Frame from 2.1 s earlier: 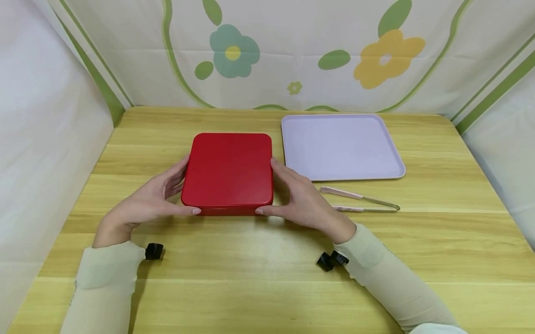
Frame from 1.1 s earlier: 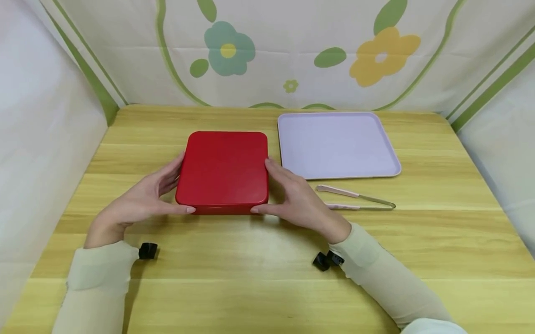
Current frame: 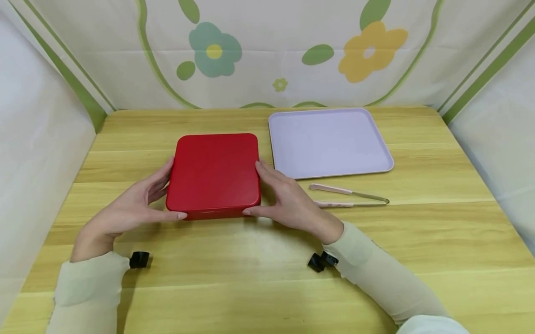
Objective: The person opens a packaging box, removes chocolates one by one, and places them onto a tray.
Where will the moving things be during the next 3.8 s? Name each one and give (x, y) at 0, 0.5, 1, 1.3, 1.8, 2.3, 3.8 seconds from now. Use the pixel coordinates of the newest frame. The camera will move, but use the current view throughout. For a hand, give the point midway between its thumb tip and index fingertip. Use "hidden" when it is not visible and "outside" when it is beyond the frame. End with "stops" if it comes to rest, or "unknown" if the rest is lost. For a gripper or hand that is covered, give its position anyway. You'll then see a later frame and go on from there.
red tin box with hinged lid: (215, 174) (214, 174) (214, 175) (214, 174) (211, 174) (212, 173) (213, 163)

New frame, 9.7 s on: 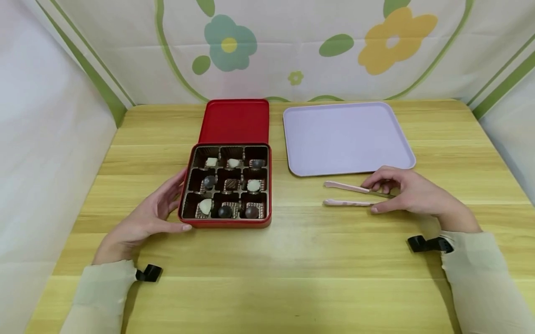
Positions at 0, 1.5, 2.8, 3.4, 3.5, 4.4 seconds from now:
pink-tipped metal tongs: (364, 197) (358, 185) (317, 151) (294, 147) (293, 147) (277, 150)
right hand: (369, 199) (364, 191) (327, 156) (298, 149) (296, 148) (280, 152)

